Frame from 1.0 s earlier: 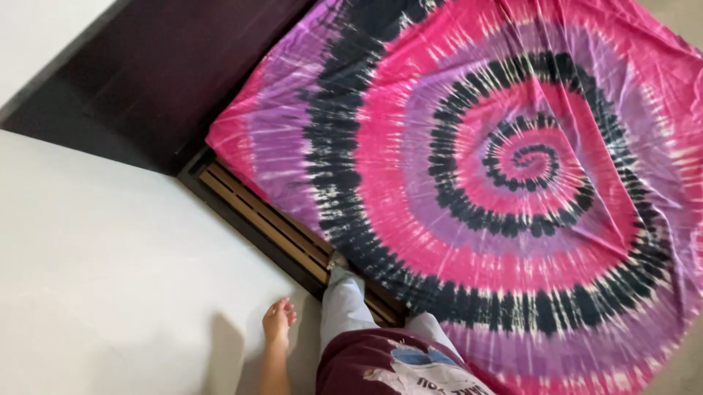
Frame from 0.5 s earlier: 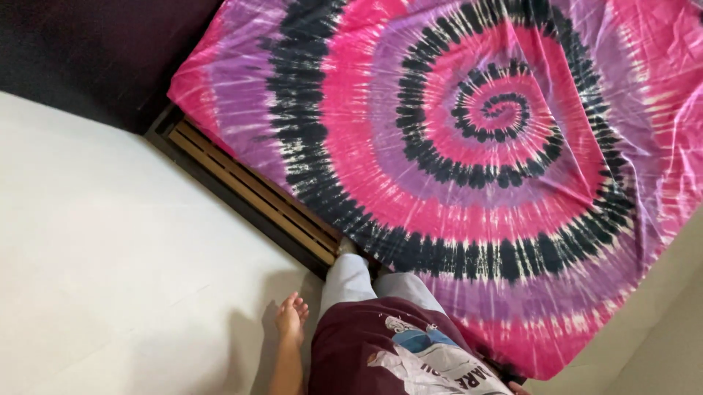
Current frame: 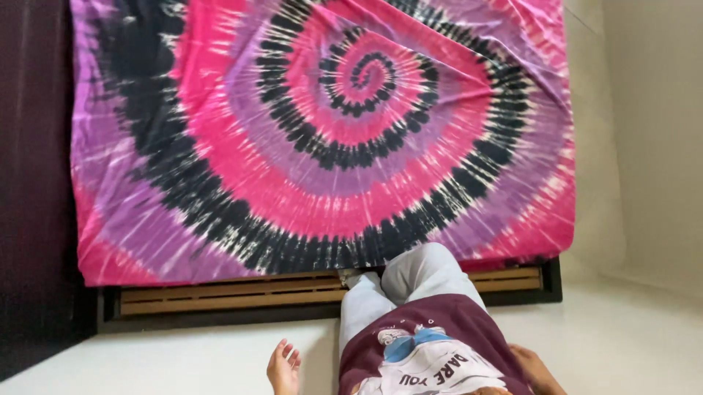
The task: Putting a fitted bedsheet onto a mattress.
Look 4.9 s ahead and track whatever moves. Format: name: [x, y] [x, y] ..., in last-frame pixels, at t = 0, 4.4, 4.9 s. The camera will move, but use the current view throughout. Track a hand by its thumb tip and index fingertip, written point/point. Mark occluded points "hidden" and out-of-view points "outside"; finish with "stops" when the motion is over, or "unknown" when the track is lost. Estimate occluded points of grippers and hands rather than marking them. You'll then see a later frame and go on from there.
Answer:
left hand: [281, 344]/[285, 339] [556, 265]/[552, 260] unknown

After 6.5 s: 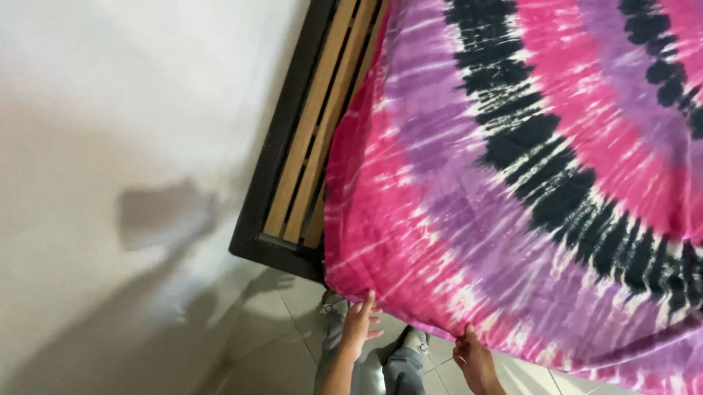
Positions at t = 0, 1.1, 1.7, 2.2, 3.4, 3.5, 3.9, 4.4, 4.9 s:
pink, purple and black tie-dye fitted sheet: [527, 176] outside outside outside outside outside outside outside outside
left hand: [369, 295]/[378, 304] [489, 345]/[488, 353] [538, 388]/[529, 388] [550, 380]/[529, 386] [683, 386]/[648, 386] [676, 385]/[652, 391] outside outside outside
right hand: [473, 327]/[459, 338] [633, 390]/[583, 380] outside/[644, 392] outside outside outside outside outside outside

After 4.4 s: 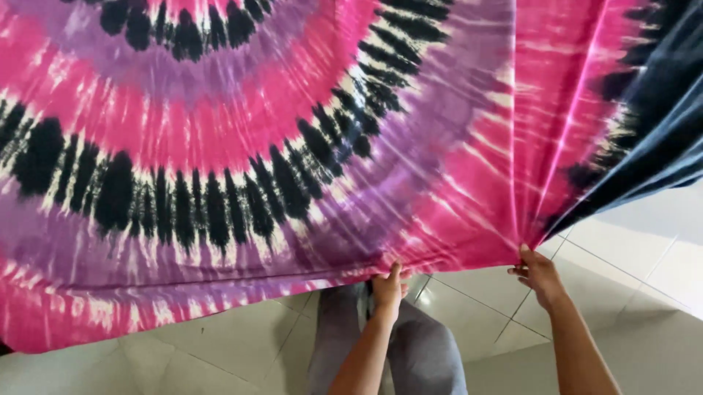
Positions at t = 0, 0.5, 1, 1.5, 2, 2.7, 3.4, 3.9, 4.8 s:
pink, purple and black tie-dye fitted sheet: [313, 137] [389, 130] [428, 98] [439, 84] [472, 63] [472, 63] [472, 63] [460, 49] [488, 23]
left hand: [397, 263]/[401, 272] [505, 234]/[497, 243] [529, 232]/[532, 241] [535, 233]/[542, 247] [537, 246]/[542, 256] [686, 180]/[689, 191] [660, 202]/[678, 211] [644, 94]/[662, 92] [683, 68]/outside
right hand: [524, 246]/[513, 258] [588, 220]/[580, 237] [650, 178]/[646, 204] [681, 160]/[686, 161] outside/[702, 168] outside/[685, 138] outside/[702, 58] [663, 15]/[667, 36] outside

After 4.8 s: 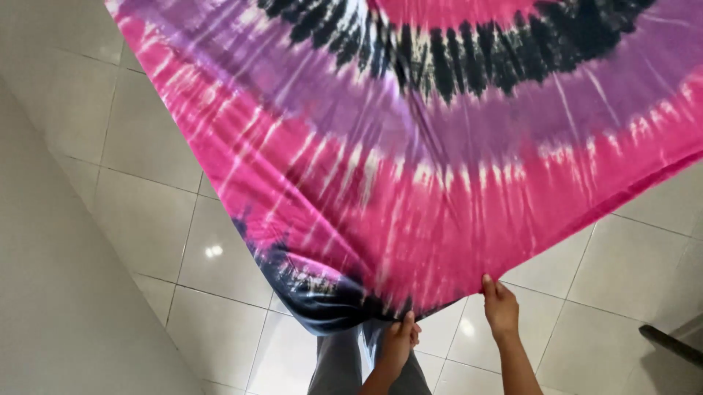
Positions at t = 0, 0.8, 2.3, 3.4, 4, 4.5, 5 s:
pink, purple and black tie-dye fitted sheet: [401, 126] [397, 168] [413, 151] [448, 95] [456, 90] [550, 60] [558, 52]
left hand: [408, 314]/[419, 335] [335, 335]/[338, 328] [457, 271]/[461, 273] [470, 257]/[487, 270] [528, 220]/[535, 231] [588, 217]/[602, 216] [652, 157]/[665, 168]
right hand: [487, 277]/[479, 293] [397, 318]/[392, 320] [509, 224]/[508, 242] [619, 171]/[598, 193] [673, 130]/[651, 161] outside/[688, 174] outside

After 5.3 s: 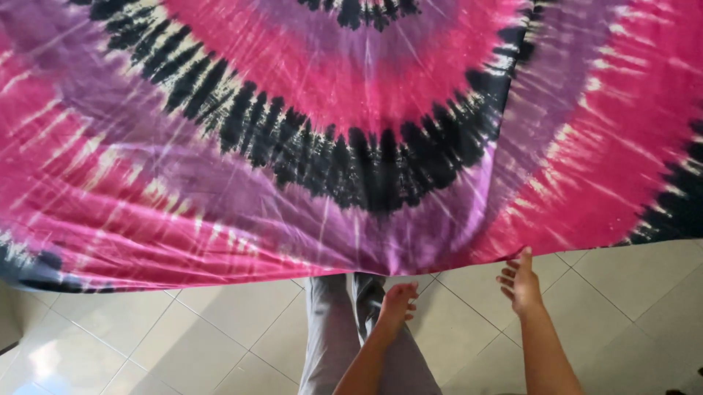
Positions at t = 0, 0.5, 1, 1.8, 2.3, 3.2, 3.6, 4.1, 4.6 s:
pink, purple and black tie-dye fitted sheet: [346, 137] [359, 126] [448, 126] [522, 119] [526, 109] [640, 95] [656, 92] [652, 79] [631, 71]
left hand: [414, 284]/[414, 290] [426, 277]/[432, 287] [482, 250]/[485, 273] [589, 262]/[581, 271] [579, 262]/[588, 282] [692, 253]/[696, 271] outside outside outside
right hand: [532, 251]/[505, 264] [548, 262]/[530, 274] [590, 271]/[575, 289] [670, 267]/[650, 279] outside/[697, 274] outside outside outside outside

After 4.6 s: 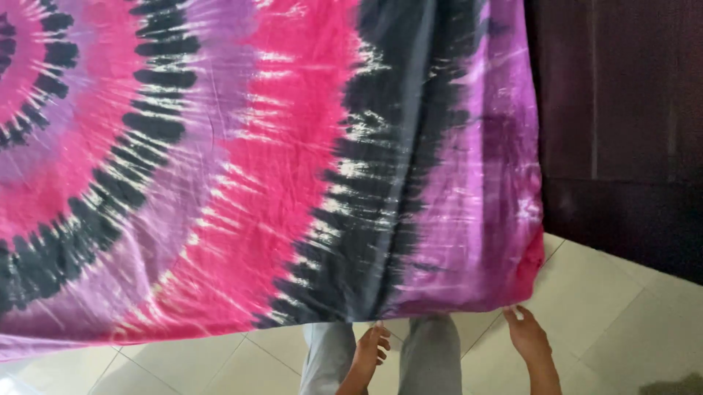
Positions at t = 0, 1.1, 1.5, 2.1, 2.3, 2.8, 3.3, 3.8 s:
pink, purple and black tie-dye fitted sheet: [269, 165] [366, 203] [404, 218] [418, 202] [423, 203] [405, 198] [398, 214] [379, 203]
left hand: [377, 324]/[389, 338] [488, 292]/[496, 291] [486, 301]/[488, 292] [482, 278]/[485, 282] [460, 284]/[467, 279] [488, 302]/[493, 301] [503, 290]/[512, 310] [498, 302]/[519, 285]
right hand: [505, 307]/[518, 311] [541, 264]/[537, 268] [535, 281]/[532, 276] [502, 255]/[500, 252] [508, 270]/[505, 263] [534, 312]/[526, 314] [529, 272]/[528, 277] [527, 277]/[521, 275]

